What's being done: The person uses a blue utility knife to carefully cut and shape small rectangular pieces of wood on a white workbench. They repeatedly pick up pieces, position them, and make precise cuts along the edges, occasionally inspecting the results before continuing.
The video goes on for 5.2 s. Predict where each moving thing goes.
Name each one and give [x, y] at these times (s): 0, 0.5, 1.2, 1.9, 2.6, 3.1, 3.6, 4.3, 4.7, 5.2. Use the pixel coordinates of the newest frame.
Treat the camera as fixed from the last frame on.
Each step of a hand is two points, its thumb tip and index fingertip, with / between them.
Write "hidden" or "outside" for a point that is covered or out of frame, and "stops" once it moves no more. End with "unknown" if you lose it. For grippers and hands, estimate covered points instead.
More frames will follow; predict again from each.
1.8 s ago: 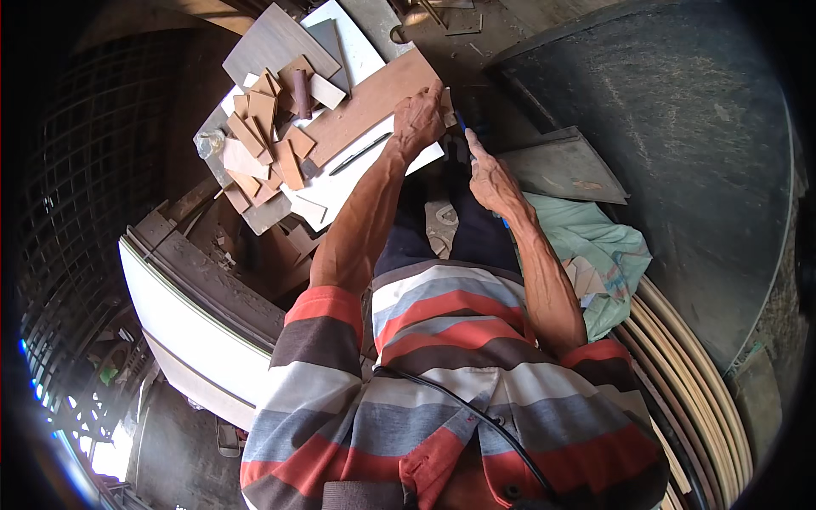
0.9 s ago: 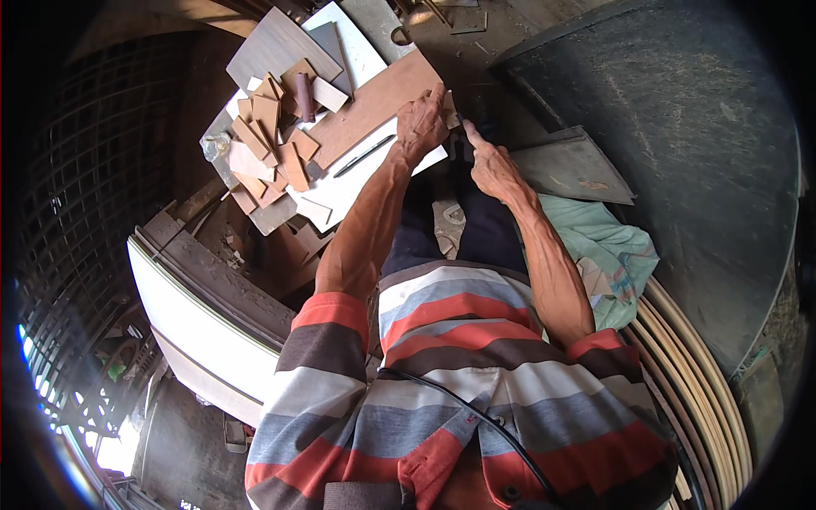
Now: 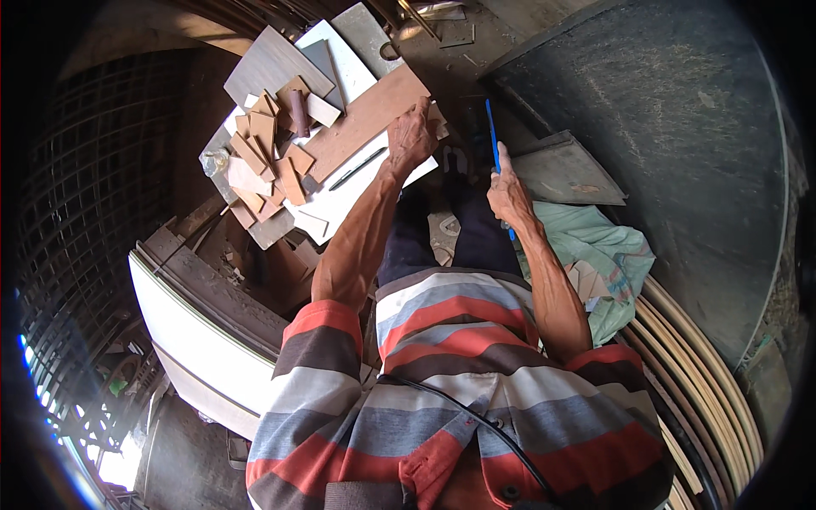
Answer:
blue-bladed knife with black handle: [496, 150] [397, 108] [367, 77] [299, 131] [304, 127] [349, 92] [336, 82] stops
small pale rectangular wood piece: [436, 121] [351, 159] [299, 212] [304, 175] [314, 168] [308, 209] [314, 230] [276, 181] stops
maroon sandpaper roll: [300, 112] [300, 112] [300, 112] [300, 112] [300, 112] [300, 112] [301, 110] [220, 214] [240, 196] [277, 155]
left hand: [433, 121]/[426, 104] [348, 157]/[348, 145] [309, 219]/[303, 204] [320, 175]/[315, 167] [329, 170]/[325, 167] [308, 200]/[323, 209] [298, 223]/[310, 215] [267, 181]/[273, 182] [271, 181]/[277, 188] [264, 175]/[268, 176]
right hand: [494, 179]/[500, 145] [397, 112]/[403, 108] [369, 83]/[372, 73] [319, 136]/[319, 126] [338, 144]/[340, 152] [364, 105]/[376, 109] [320, 108]/[308, 104] [267, 180]/[234, 166] [287, 168]/[254, 151] [347, 135]/[289, 128]

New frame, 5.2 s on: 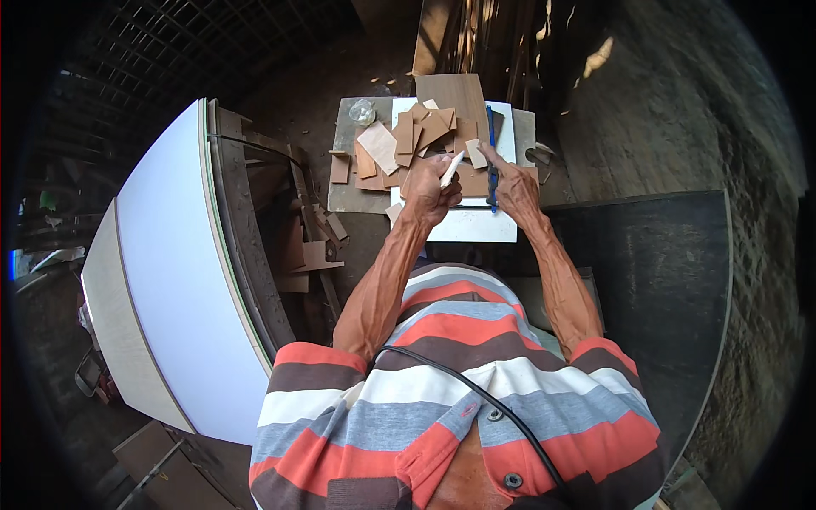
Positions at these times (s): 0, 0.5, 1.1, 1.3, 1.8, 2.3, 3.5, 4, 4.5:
small pale rectangular wood piece: [451, 170] [474, 164] [497, 198] [494, 193] [494, 178] [481, 175] [473, 170] [484, 170] [484, 165]
maroon sandpaper roll: [488, 154] [521, 162] [529, 165] [540, 164] [516, 173] [503, 170] [508, 153] [521, 156] [513, 160]
left hand: [445, 156]/[453, 159] [469, 160]/[465, 154] [483, 177]/[485, 182] [485, 175]/[491, 172] [484, 161]/[489, 156] [476, 154]/[484, 159] [475, 171]/[478, 176] [480, 169]/[485, 179] [475, 148]/[479, 172]
right hand: [507, 181]/[481, 147] [512, 168]/[502, 172] [514, 180]/[505, 181] [521, 177]/[514, 156] [522, 191]/[502, 167] [517, 190]/[496, 159] [519, 178]/[501, 142] [523, 174]/[513, 144] [514, 189]/[499, 150]

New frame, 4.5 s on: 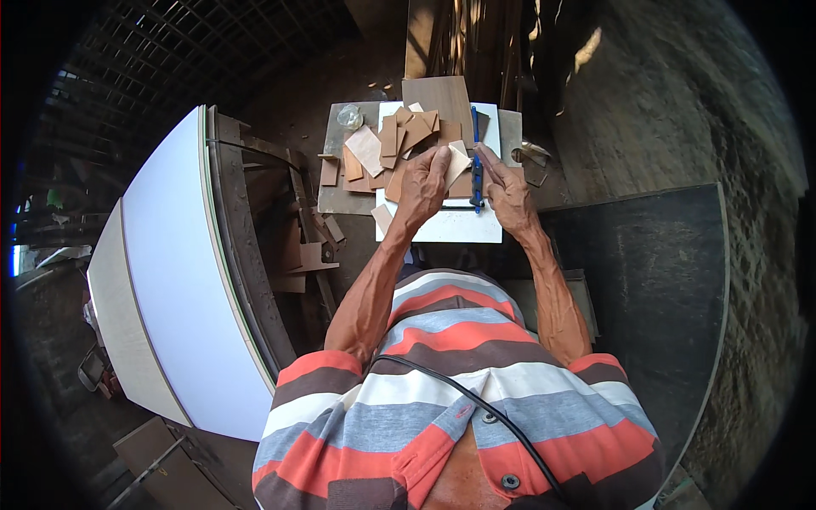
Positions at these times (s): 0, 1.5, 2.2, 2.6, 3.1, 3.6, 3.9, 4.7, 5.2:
small pale rectangular wood piece: [456, 164] [470, 181] [462, 168] [465, 162] [473, 166] [463, 164] [473, 165] [458, 159] [460, 167]
maroon sandpaper roll: [486, 158] [485, 163] [509, 184] [499, 173] [480, 155] [499, 162] [481, 153] [494, 154] [512, 157]
left hand: [446, 147]/[453, 171] [473, 202]/[464, 160] [464, 175]/[467, 173] [462, 172]/[466, 171] [468, 173]/[473, 169] [463, 160]/[465, 169] [466, 151]/[461, 167] [459, 169]/[460, 165] [459, 177]/[461, 174]
right hand: [492, 188]/[477, 149] [487, 181]/[481, 149] [516, 197]/[499, 170] [497, 191]/[489, 162] [498, 184]/[479, 151] [499, 186]/[491, 148] [485, 186]/[472, 145] [496, 178]/[492, 137] [511, 179]/[500, 150]

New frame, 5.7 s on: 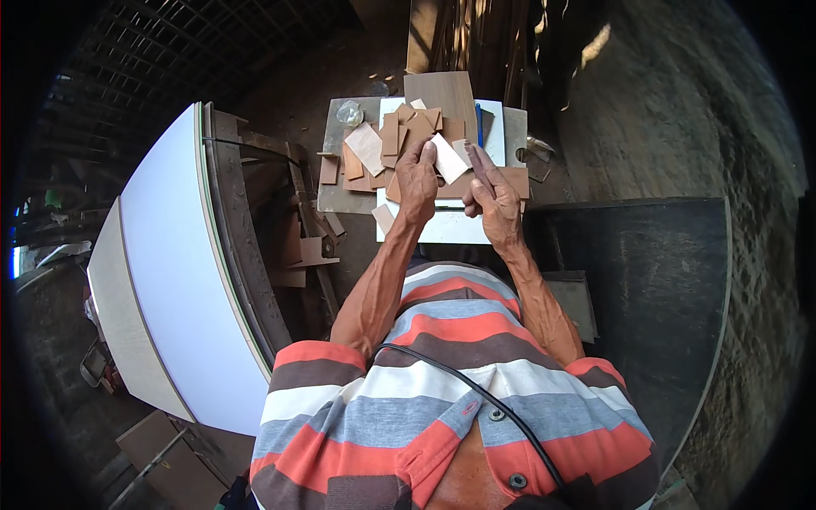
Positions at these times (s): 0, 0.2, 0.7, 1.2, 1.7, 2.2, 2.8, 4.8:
small pale rectangular wood piece: [447, 158] [450, 159] [454, 163] [428, 149] [434, 170] [456, 160] [432, 153] [460, 184]
maroon sandpaper roll: [478, 167] [465, 168] [465, 171] [456, 196] [463, 163] [487, 153] [482, 170] [462, 200]
left hand: [432, 143]/[440, 140] [432, 140]/[444, 144] [442, 147]/[449, 148] [416, 144]/[422, 149] [431, 159]/[433, 162] [445, 153]/[432, 158] [421, 141]/[433, 148] [452, 180]/[456, 181]
right hand: [477, 184]/[474, 147] [472, 187]/[463, 154] [472, 189]/[459, 149] [468, 216]/[454, 172] [467, 183]/[450, 146] [479, 166]/[483, 137] [476, 186]/[475, 147] [473, 230]/[454, 184]

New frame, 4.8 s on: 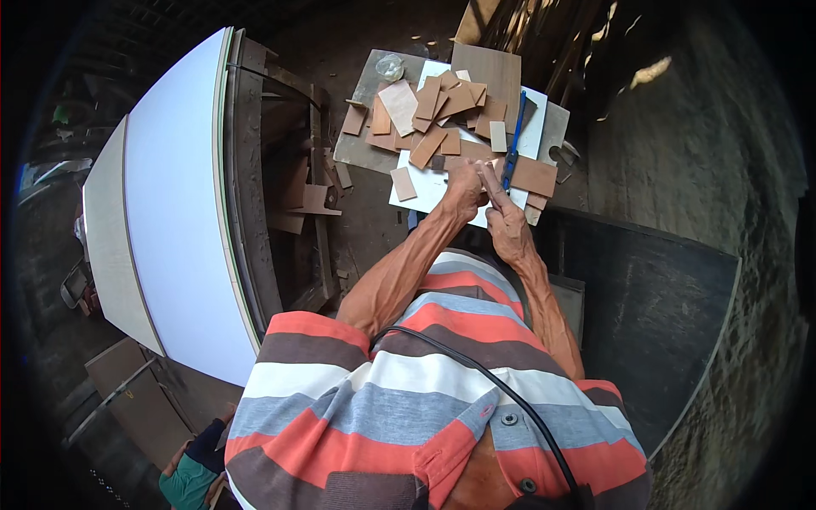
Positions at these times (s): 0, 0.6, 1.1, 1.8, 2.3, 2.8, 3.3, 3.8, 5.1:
small pale rectangular wood piece: [488, 166] [495, 179] [477, 154] [497, 169] [475, 181] [454, 174] [477, 160] [478, 187] [457, 162]
maroon sandpaper roll: [488, 182] [513, 165] [496, 184] [519, 193] [514, 171] [471, 155] [476, 151] stops
small beige rectangular wood piece: [403, 184] [403, 184] [403, 184] [403, 184] [403, 184] [403, 184] [403, 184] [401, 184] [448, 163]
left hand: [481, 159]/[485, 162] [485, 155]/[488, 159] [476, 145]/[470, 143] [499, 160]/[491, 156] [461, 170]/[467, 170] [442, 178]/[442, 174] [459, 162]/[462, 161] [406, 184]/[386, 176] [452, 158]/[456, 155]
right hand: [493, 216]/[485, 165] [516, 188]/[512, 153] [492, 200]/[493, 161] [520, 197]/[516, 180] [503, 182]/[519, 158] [476, 162]/[482, 157] [482, 157]/[482, 154] [481, 182]/[484, 181] [459, 156]/[454, 148]

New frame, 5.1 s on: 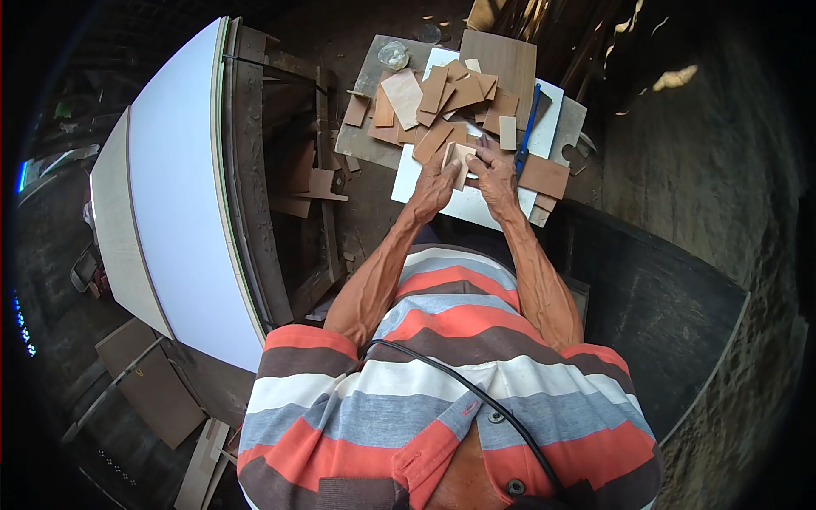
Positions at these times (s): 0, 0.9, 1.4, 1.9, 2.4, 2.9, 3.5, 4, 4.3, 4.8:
small pale rectangular wood piece: [464, 161] [450, 151] [458, 151] [470, 158] [473, 156] [476, 160] [482, 150] [497, 152] [493, 164] [469, 159]
small beige rectangular wood piece: [453, 166] [437, 151] [446, 148] [461, 153] [467, 152] [470, 156] [468, 152] [456, 146] stops
left hand: [459, 157]/[464, 152] [437, 134]/[468, 135] [451, 135]/[476, 137] [469, 146]/[469, 143] [462, 148]/[466, 144] [461, 151]/[456, 145] [457, 148]/[453, 134] [442, 143]/[441, 131] [442, 145]/[447, 134] [444, 129]/[473, 136]
right hand: [466, 155]/[462, 145] [445, 178]/[456, 129] [450, 178]/[465, 131] [477, 168]/[480, 153] [492, 164]/[490, 152] [477, 171]/[485, 159] [481, 166]/[479, 160] [507, 164]/[505, 158] [507, 164]/[504, 151] [488, 157]/[486, 146]

